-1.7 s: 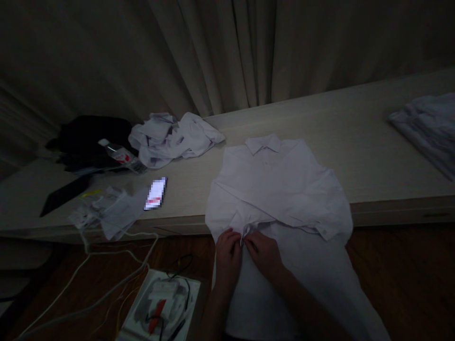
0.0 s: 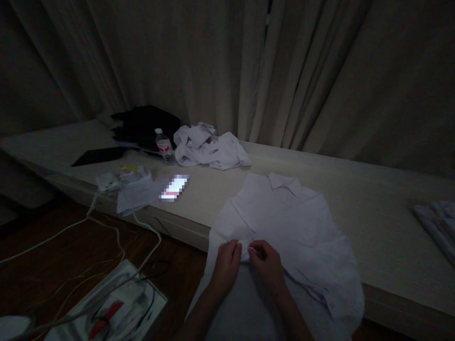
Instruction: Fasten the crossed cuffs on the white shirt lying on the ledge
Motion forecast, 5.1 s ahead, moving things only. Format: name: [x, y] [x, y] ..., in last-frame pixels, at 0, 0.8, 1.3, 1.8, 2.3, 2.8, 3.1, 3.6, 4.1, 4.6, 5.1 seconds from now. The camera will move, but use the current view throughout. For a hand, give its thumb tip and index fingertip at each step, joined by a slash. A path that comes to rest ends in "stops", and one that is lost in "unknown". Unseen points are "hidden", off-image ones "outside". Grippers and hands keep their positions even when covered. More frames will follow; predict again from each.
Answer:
left hand: [241, 245]/[243, 250] [247, 249]/[248, 247] [247, 248]/[249, 250] [249, 249]/[251, 253] [249, 251]/[251, 251] [248, 252]/[251, 250] [247, 251]/[251, 248] [247, 251]/[251, 248] [247, 251]/[249, 251] stops

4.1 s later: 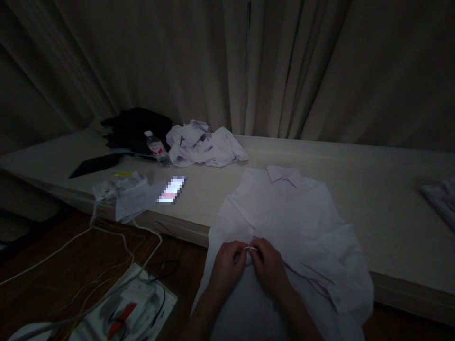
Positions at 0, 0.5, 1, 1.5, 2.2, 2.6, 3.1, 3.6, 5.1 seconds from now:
left hand: [246, 250]/[249, 249] [244, 246]/[248, 247] [246, 247]/[250, 246] [244, 249]/[249, 253] [247, 251]/[251, 254] [245, 250]/[249, 253] [246, 250]/[251, 254] [248, 253]/[251, 257] [221, 279]/[226, 264]
right hand: [252, 249]/[249, 249] [253, 249]/[250, 250] [253, 249]/[249, 249] [250, 251]/[247, 250] [253, 251]/[253, 252] [253, 251]/[251, 250] [254, 250]/[253, 250] [255, 252]/[255, 253] [311, 279]/[305, 272]

